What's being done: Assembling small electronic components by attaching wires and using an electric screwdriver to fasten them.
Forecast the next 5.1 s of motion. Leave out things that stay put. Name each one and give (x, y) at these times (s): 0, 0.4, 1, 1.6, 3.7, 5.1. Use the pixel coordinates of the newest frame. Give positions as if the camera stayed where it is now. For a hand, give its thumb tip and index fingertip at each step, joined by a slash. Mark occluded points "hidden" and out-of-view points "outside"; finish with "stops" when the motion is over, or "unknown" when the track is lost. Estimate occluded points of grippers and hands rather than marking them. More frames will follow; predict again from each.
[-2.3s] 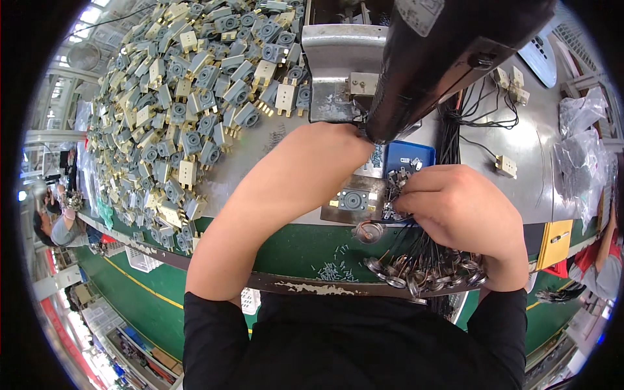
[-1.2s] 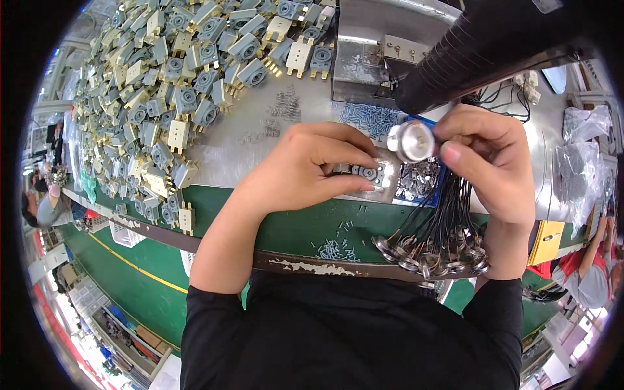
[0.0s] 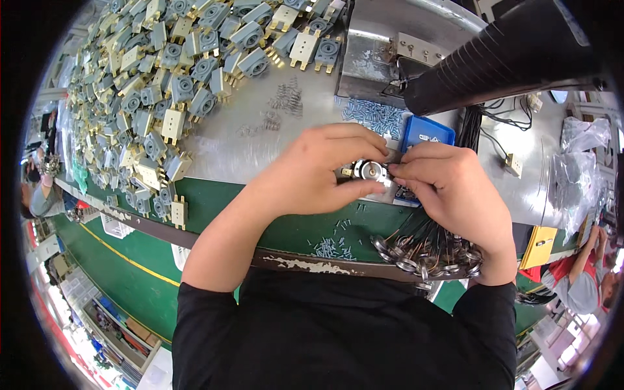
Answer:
black electric screwdriver: (497, 60) (497, 60) (497, 60) (497, 60) (523, 63) (545, 30)
right hand: (410, 183)/(398, 174) (419, 181)/(402, 172) (422, 163)/(404, 149) (406, 164)/(407, 144) unknown

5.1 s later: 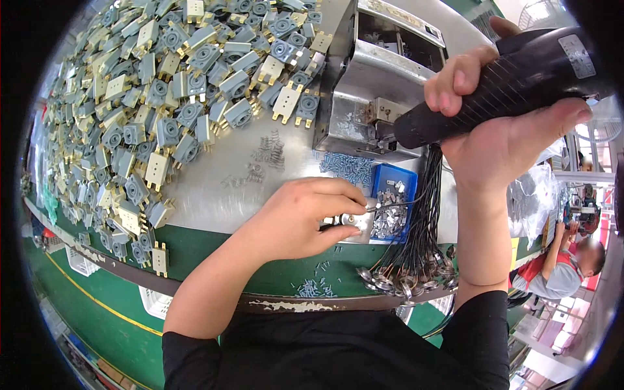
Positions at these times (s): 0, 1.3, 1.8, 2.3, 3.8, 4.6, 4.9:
black electric screwdriver: (502, 86) (495, 151) (489, 157) (501, 154) (485, 150) (486, 137) (485, 134)
right hand: (593, 150)/(479, 20) (585, 231)/(441, 51) (574, 266)/(437, 58) (583, 249)/(454, 49) (569, 274)/(425, 61) (586, 206)/(410, 54) (582, 201)/(411, 56)

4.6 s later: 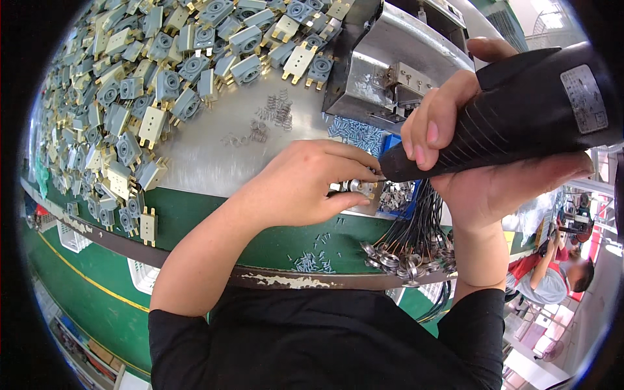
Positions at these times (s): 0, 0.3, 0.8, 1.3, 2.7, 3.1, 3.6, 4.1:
black electric screwdriver: (507, 115) (506, 112) (510, 119) (508, 172) (506, 220) (523, 132) (520, 130) (538, 139)
right hand: (605, 186)/(443, 21) (602, 180)/(444, 23) (609, 208)/(458, 25) (589, 269)/(506, 59) (572, 288)/(494, 106) (602, 217)/(478, 30) (593, 224)/(453, 39) (607, 235)/(505, 32)

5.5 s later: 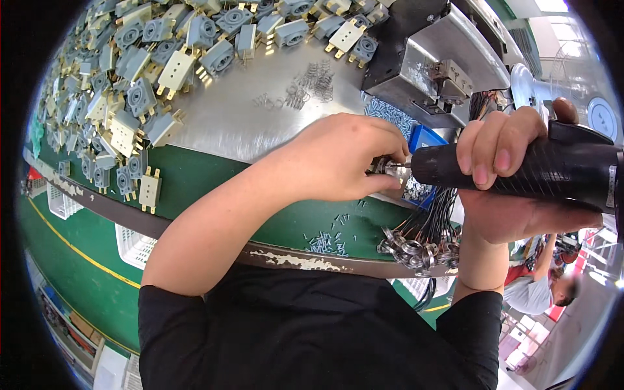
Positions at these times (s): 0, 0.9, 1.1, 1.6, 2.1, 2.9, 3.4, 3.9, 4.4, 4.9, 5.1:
black electric screwdriver: (527, 168) (512, 174) (512, 180) (544, 130) (528, 98) stops
grey thermostat switch housing: (379, 168) (379, 165) (381, 165) (376, 168) (366, 178) (371, 164) (511, 117) (517, 127) stops
round metal capsule with black wire: (391, 167) (389, 166) (391, 166) (394, 169) (389, 184) (399, 171) hidden hidden hidden hidden hidden
round metal capsule with black wire: hidden hidden hidden hidden hidden hidden (411, 239) (410, 255) (408, 254) (415, 170) (421, 183)
left hand: (389, 187)/(389, 161) (391, 182)/(392, 158) (393, 182)/(390, 159) (387, 183)/(406, 161) (385, 195)/(399, 177) (393, 188)/(401, 147) (396, 209)/(397, 183) (392, 251)/(413, 240) (390, 237)/(404, 232) (402, 186)/(413, 143) (409, 180)/(416, 160)
right hand: (596, 253)/(560, 70) (576, 286)/(527, 73) (574, 281)/(536, 89) (602, 205)/(546, 62) (498, 152)/(481, 120) (398, 194)/(421, 168) (529, 108)/(523, 115) (460, 168)/(457, 190) (522, 185)/(502, 170) (435, 173)/(446, 164) (433, 175)/(446, 166)

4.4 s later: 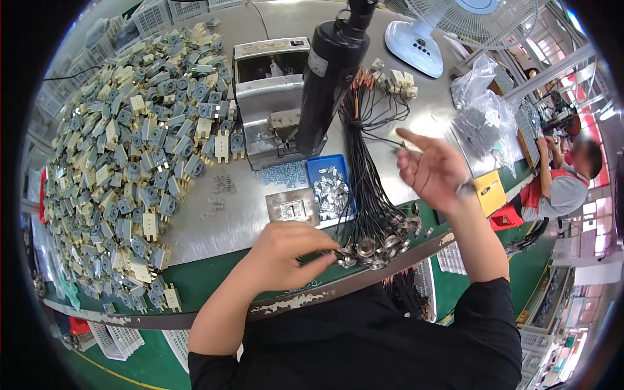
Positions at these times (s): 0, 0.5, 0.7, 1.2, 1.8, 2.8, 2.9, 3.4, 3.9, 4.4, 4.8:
round metal capsule with black wire: (343, 258) (293, 204) (299, 210) (281, 207) (290, 205) (293, 225) (293, 224) (295, 210) (277, 188) (293, 210) (283, 196)
left hand: (327, 254)/(332, 244) (293, 219)/(290, 185) (289, 214)/(292, 196) (277, 204)/(278, 212) (289, 204)/(302, 197) (307, 254)/(291, 219) (308, 253)/(291, 219) (290, 216)/(287, 206) (280, 194)/(278, 181) (298, 215)/(307, 219) (284, 193)/(295, 194)
right hand: (425, 131)/(398, 135) (322, 190)/(323, 179) (319, 194)/(321, 182) (313, 205)/(304, 200) (322, 198)/(312, 191) (312, 218)/(313, 212) (313, 219)/(313, 212) (307, 206)/(302, 195) (309, 195)/(286, 180) (322, 206)/(299, 199) (317, 200)/(287, 185)

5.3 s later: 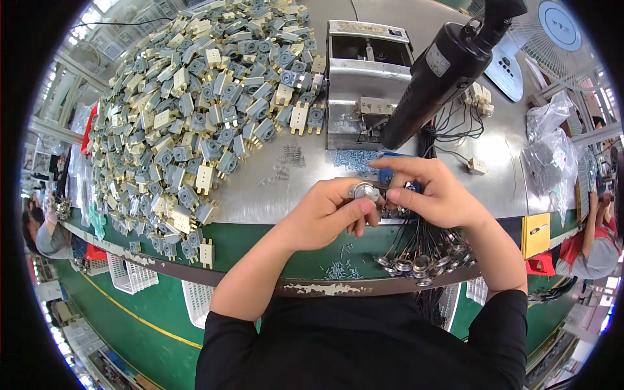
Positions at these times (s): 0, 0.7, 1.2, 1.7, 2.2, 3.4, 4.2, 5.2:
round metal capsule with black wire: (366, 193) (407, 215) (446, 202) (465, 191) (453, 199) (444, 211) (408, 201) (364, 198)
grey thermostat switch housing: hidden (209, 177) (261, 185) (308, 185) (353, 202) (355, 202) (355, 201) (349, 199)
left hand: (370, 201)/(374, 208) (214, 188)/(197, 174) (262, 206)/(246, 154) (321, 202)/(289, 158) (359, 212)/(364, 192) (352, 172)/(358, 162) (359, 211)/(358, 196) (363, 211)/(362, 187)
right hand: (391, 199)/(372, 171) (413, 195)/(415, 186) (422, 179)/(426, 171) (429, 173)/(437, 168) (424, 180)/(432, 171) (426, 183)/(424, 171) (428, 212)/(423, 206) (384, 199)/(380, 190)

